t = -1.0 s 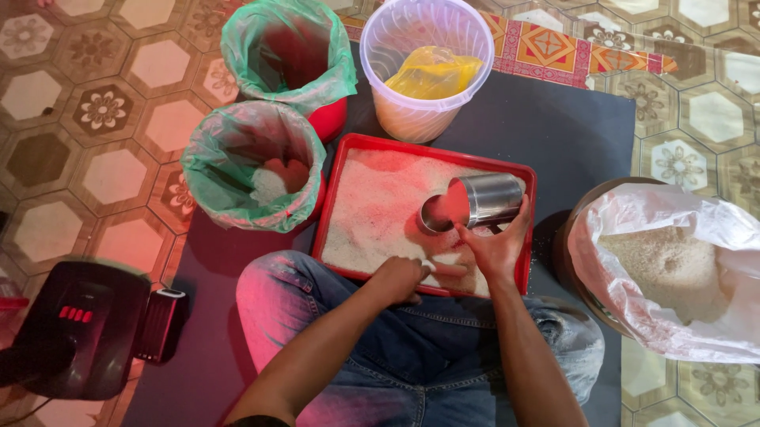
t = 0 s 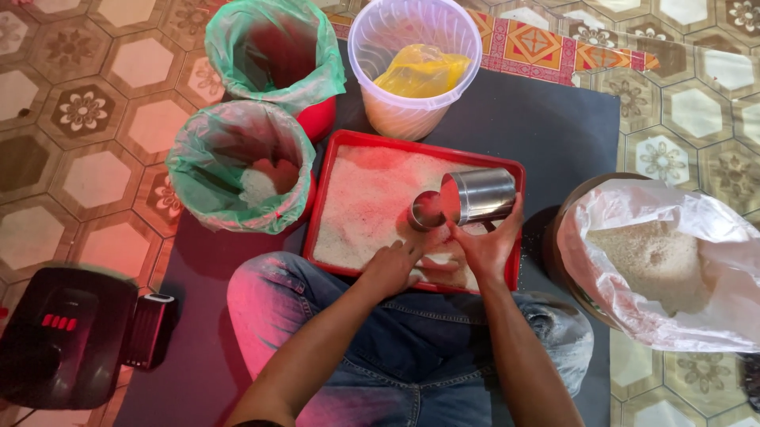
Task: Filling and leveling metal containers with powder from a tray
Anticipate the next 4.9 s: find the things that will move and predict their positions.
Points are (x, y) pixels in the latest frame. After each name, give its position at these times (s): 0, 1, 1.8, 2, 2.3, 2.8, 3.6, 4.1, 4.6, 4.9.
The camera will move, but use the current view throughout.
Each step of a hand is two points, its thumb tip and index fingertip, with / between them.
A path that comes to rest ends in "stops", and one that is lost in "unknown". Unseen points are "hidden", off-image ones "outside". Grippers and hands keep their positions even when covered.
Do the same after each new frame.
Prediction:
large steel cup: (479, 196) (481, 192) (483, 192) (483, 191) (482, 192) (478, 192) (487, 195) (496, 215) (503, 217) (507, 210)
short white plastic pipe: (429, 242) (410, 232) (407, 240) (407, 241) (408, 243) (408, 244) (408, 242) (433, 231) stops
left hand: (416, 279)/(416, 255) (396, 250)/(395, 231) (396, 249)/(398, 232) (396, 250)/(399, 233) (396, 252)/(398, 237) (395, 252)/(398, 239) (397, 254)/(397, 236) (411, 250)/(411, 234) (416, 246)/(417, 226) (419, 248)/(416, 229)
right hand: (448, 225)/(518, 192) (446, 220)/(519, 195) (445, 222)/(519, 193) (446, 222)/(519, 192) (445, 220)/(520, 192) (443, 224)/(516, 193) (463, 227)/(525, 188) (467, 240)/(534, 203) (484, 229)/(547, 217) (496, 218)/(549, 223)

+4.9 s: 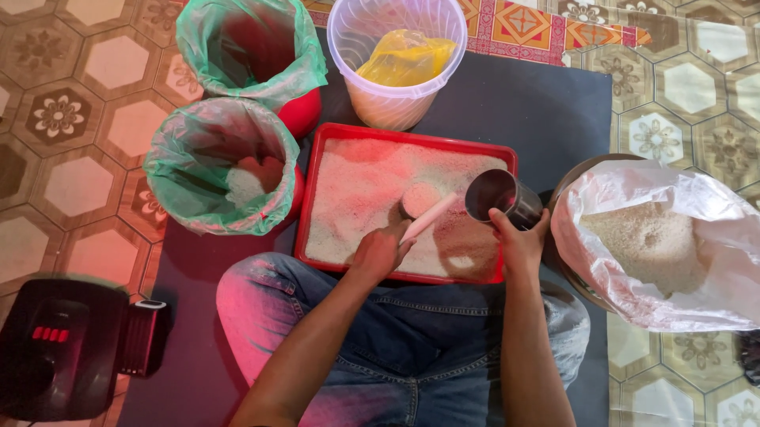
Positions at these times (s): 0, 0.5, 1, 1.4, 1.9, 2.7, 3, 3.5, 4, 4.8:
small steel cup: (419, 202) (419, 202) (419, 202) (419, 202) (419, 202) (425, 203) (427, 200) (398, 176) (238, 140) (240, 148)
short white plastic pipe: (427, 218) (418, 210) (402, 194) (412, 205) (430, 226) (428, 256) stops
left hand: (413, 242)/(410, 223) (410, 236)/(398, 229) (402, 220)/(391, 219) (405, 229)/(395, 218) (411, 244)/(403, 237) (431, 229)/(401, 199) (445, 214)/(408, 182) (421, 193)/(379, 158) (253, 123)/(196, 113) (214, 111)/(202, 119)
right hand: (491, 208)/(546, 210) (491, 206)/(545, 210) (492, 206)/(544, 210) (489, 205)/(543, 209) (491, 204)/(544, 210) (491, 203)/(542, 208) (491, 203)/(541, 210) (490, 203)/(540, 206) (486, 203)/(536, 205) (480, 199)/(532, 200)

